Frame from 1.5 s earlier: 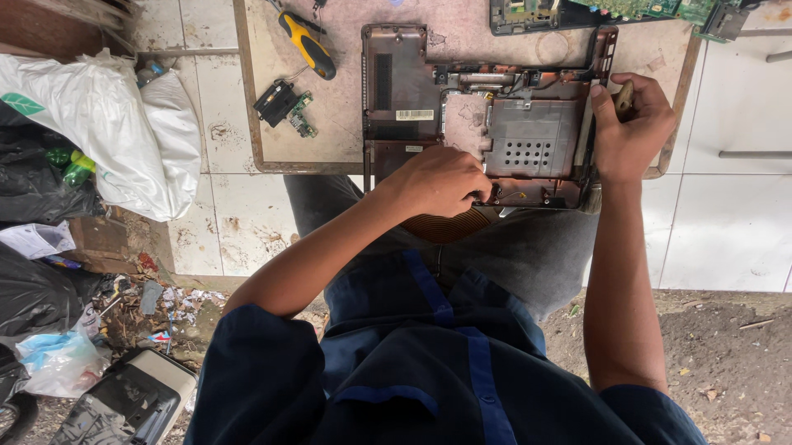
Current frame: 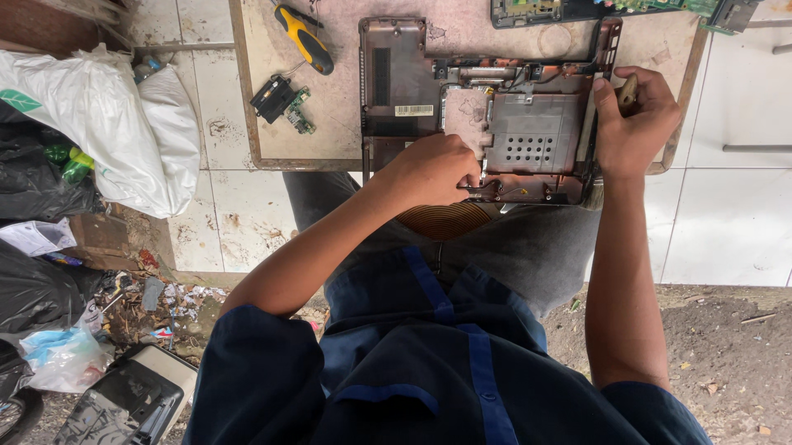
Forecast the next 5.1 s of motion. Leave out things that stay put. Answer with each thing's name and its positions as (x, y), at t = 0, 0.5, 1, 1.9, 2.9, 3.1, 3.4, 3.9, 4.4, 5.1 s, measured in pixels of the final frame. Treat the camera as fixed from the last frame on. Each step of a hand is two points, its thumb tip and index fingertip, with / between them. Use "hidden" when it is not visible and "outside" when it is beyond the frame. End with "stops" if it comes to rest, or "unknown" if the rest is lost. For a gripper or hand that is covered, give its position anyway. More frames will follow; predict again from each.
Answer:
left hand: (460, 185)/(472, 187) (453, 188)/(449, 190) (456, 187)/(468, 186) (459, 183)/(456, 185) (476, 189)/(469, 184) (480, 195)/(472, 183) (478, 190)/(469, 175) (477, 191)/(472, 185) (473, 192)/(473, 179) outside

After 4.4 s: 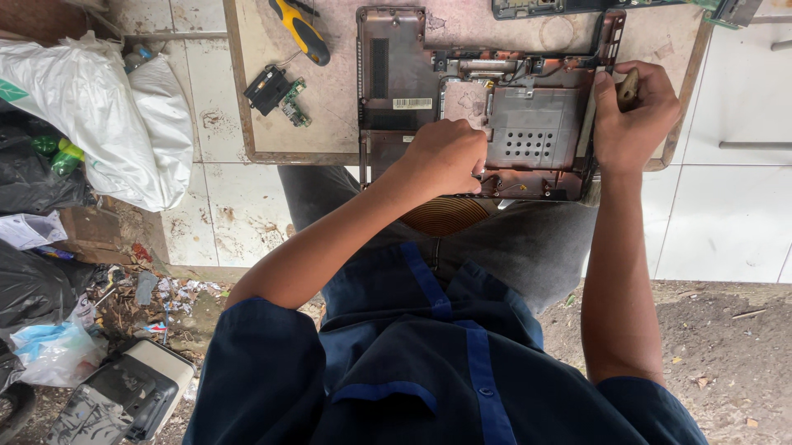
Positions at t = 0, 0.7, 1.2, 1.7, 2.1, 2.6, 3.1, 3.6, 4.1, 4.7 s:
green laptop motherboard: outside outside outside outside outside (450, 123) (449, 123) (447, 122) (445, 123) (452, 123)
left hand: (472, 188)/(472, 174) outside outside outside (414, 19)/outside (370, 141)/(363, 114) (392, 155)/(359, 121) (389, 158)/(363, 120) (464, 170)/(438, 87) (479, 154)/(468, 89)

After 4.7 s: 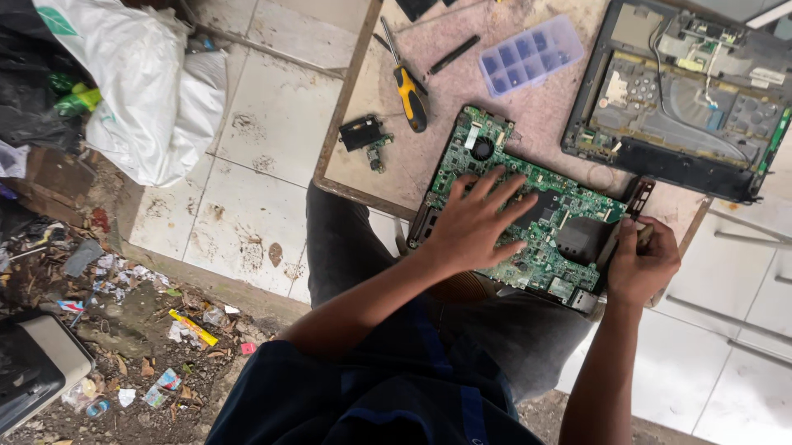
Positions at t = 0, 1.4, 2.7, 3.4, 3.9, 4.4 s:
green laptop motherboard: (526, 216) (526, 211) (517, 212) (652, 207) hidden hidden
left hand: (527, 246)/(536, 192) (517, 191)/(520, 138) (580, 202)/(593, 199) (750, 167)/(770, 126) unknown
right hand: (632, 220)/(636, 221) (634, 220)/(638, 222) (637, 222)/(641, 221) (625, 224)/(631, 231) (641, 225)/(646, 225) (646, 226)/(651, 227)

